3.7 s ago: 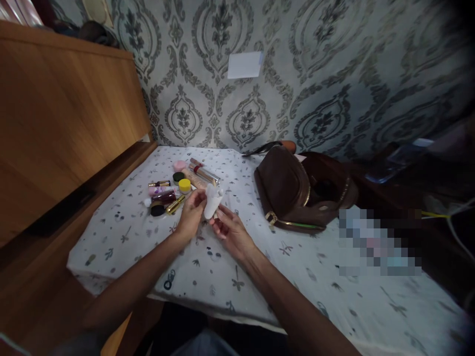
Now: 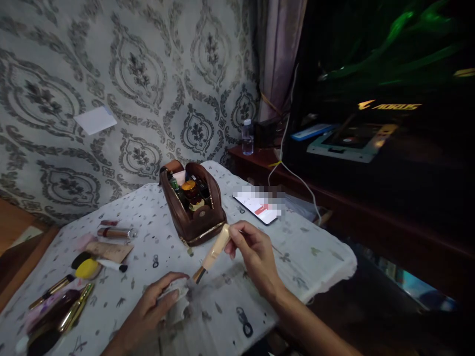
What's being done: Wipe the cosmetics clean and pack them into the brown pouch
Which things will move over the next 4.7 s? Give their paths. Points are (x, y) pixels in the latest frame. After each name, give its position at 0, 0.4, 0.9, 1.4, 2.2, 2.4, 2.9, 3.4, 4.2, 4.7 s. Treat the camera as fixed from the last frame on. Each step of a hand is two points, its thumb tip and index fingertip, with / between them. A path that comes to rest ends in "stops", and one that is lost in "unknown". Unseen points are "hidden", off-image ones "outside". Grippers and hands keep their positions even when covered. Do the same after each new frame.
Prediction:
beige cosmetic tube: (213, 253) (214, 258) (196, 173) (183, 188) hidden hidden hidden hidden hidden hidden
white wipe: (177, 300) (160, 283) (159, 284) (160, 282) (160, 279) (161, 281) (159, 281) (160, 279) (162, 278) (139, 289)
left hand: (177, 288)/(185, 277) (162, 267)/(165, 272) (161, 267)/(166, 272) (161, 268)/(166, 273) (160, 266)/(166, 273) (160, 268)/(166, 273) (161, 267)/(166, 272) (161, 265)/(164, 270) (164, 263)/(170, 267) (137, 277)/(149, 271)
right hand: (229, 226)/(228, 239) (229, 240)/(225, 254) (206, 154)/(207, 164) (180, 177)/(180, 182) (184, 186)/(182, 191) (181, 187)/(181, 191) (184, 186)/(181, 188) (190, 248)/(189, 252) (191, 256)/(177, 250) (152, 285)/(150, 288)

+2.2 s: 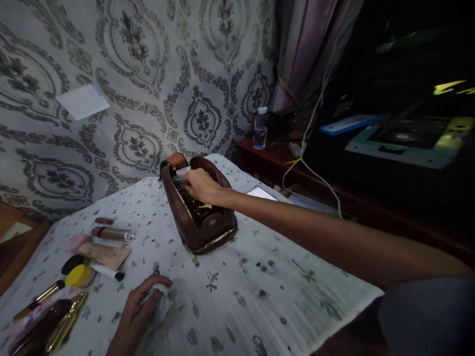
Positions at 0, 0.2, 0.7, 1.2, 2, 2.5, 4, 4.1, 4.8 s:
white wipe: (160, 298) (161, 299) (160, 299) (161, 297) (163, 297) (136, 310) (63, 311) (60, 311) (82, 321)
white tube with black cap: (108, 271) (108, 271) (108, 271) (108, 271) (108, 271) (108, 271) (110, 305) (103, 303) (105, 307)
left hand: (161, 283)/(167, 287) (161, 285)/(167, 286) (162, 284)/(167, 286) (162, 282)/(165, 283) (165, 279)/(173, 281) (134, 297)/(147, 287) (68, 300)/(80, 298) (54, 298)/(65, 305) (80, 318)/(101, 302)
right hand: (188, 186)/(186, 191) (185, 187)/(185, 191) (188, 186)/(185, 188) (200, 272)/(198, 275) (198, 275)/(181, 266) (151, 307)/(149, 308) (80, 347)/(105, 337) (79, 348)/(104, 341) outside/(98, 332)

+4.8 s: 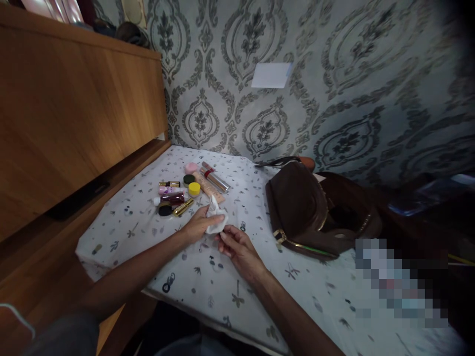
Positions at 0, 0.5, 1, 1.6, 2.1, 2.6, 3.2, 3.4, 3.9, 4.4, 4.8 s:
white wipe: (215, 218) (204, 209) (203, 209) (215, 210) (223, 217) (226, 219) (226, 233) (224, 233) (218, 213) (208, 216) (220, 231)
white tube with black cap: (217, 221) (213, 220) (213, 217) (220, 216) (225, 215) (228, 212) (235, 225) (237, 225) (235, 220) (224, 221) (255, 233)
left hand: (226, 216)/(221, 216) (206, 189)/(207, 202) (205, 190)/(204, 199) (212, 199)/(217, 197) (232, 220)/(230, 215) (231, 220)/(234, 221) (232, 228)/(224, 237) (232, 231)/(229, 234) (226, 213)/(219, 222) (216, 207)/(212, 214) (236, 223)/(226, 226)
right hand: (220, 232)/(219, 231) (217, 236)/(215, 237) (218, 235)/(216, 234) (222, 230)/(220, 233) (212, 235)/(218, 238) (212, 235)/(224, 240) (241, 220)/(236, 221) (248, 218)/(244, 225) (252, 217)/(251, 228) (249, 223)/(246, 235) (299, 245)/(293, 262)

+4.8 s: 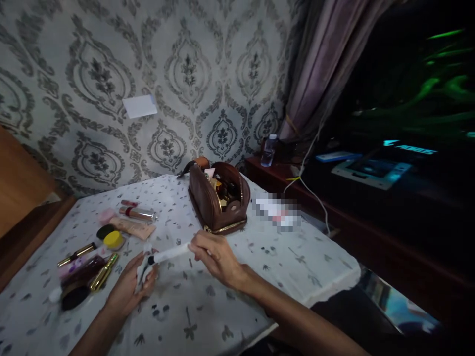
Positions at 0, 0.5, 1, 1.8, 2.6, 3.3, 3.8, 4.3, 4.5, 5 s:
white wipe: (142, 274) (180, 238) (211, 208) (211, 208) (144, 236) (85, 261) (134, 254) (157, 256) (147, 252) (124, 250)
white tube with black cap: (170, 254) (245, 180) (224, 184) hidden hidden hidden hidden hidden hidden hidden
dark red bottle with white cap: (82, 277) (82, 277) (82, 277) (82, 277) (82, 277) (89, 269) (148, 261) (159, 260) (155, 270) (147, 267)
left hand: (154, 255)/(152, 262) (206, 201)/(216, 189) (208, 204)/(219, 195) (207, 206)/(217, 194) (152, 248)/(160, 237) (90, 267)/(91, 260) (145, 251)/(145, 241) (161, 259)/(160, 236) (148, 248)/(150, 235) (130, 240)/(138, 241)
right hand: (191, 246)/(198, 261) (264, 176)/(266, 188) (227, 176)/(224, 181) (217, 184)/(212, 186) (196, 232)/(192, 235) (141, 288)/(142, 294) (146, 266)/(142, 256) (153, 256)/(150, 253) (149, 263)/(144, 260) (146, 282)/(148, 263)

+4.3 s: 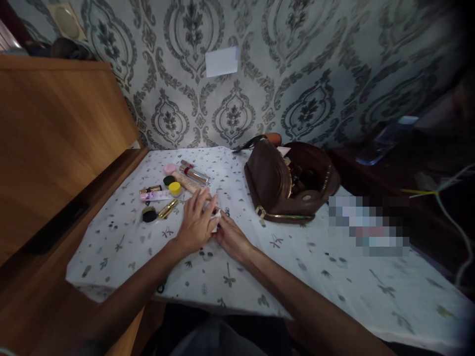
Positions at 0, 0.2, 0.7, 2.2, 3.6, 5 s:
white wipe: (214, 214) (204, 207) (186, 199) hidden hidden (192, 231)
dark red bottle with white cap: (215, 218) (209, 224) (200, 219) (204, 223) (202, 229) (193, 239)
left hand: (217, 217)/(219, 198) (207, 204)/(208, 194) (192, 192)/(196, 196) (204, 208)/(203, 215) (203, 213)/(210, 207) (196, 208)/(203, 214)
right hand: (214, 212)/(208, 209) (209, 215)/(202, 212) (201, 229)/(202, 216) (203, 228)/(206, 220) (200, 235)/(205, 228) (202, 233)/(203, 220)

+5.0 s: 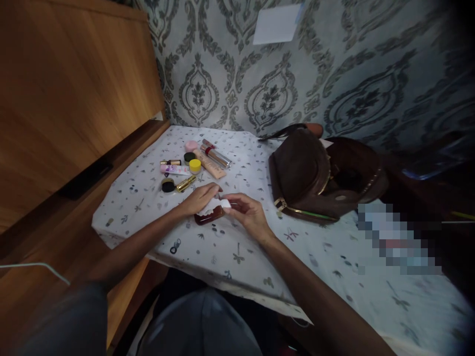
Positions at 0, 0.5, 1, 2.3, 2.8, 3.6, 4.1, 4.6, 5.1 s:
white wipe: (210, 207) (204, 218) (208, 216) (200, 211) (214, 220) (224, 192) (209, 194) (222, 209) (229, 202)
dark red bottle with white cap: (211, 214) (215, 210) (218, 207) (213, 208) (225, 203) (232, 206) (223, 207) (231, 201) (234, 206)
left hand: (218, 186)/(222, 194) (210, 224)/(212, 204) (208, 219)/(212, 200) (211, 220)/(211, 210) (223, 208)/(227, 218) (235, 195)/(233, 182) (219, 192)/(219, 181) (224, 222)/(223, 192) (218, 205)/(239, 186)

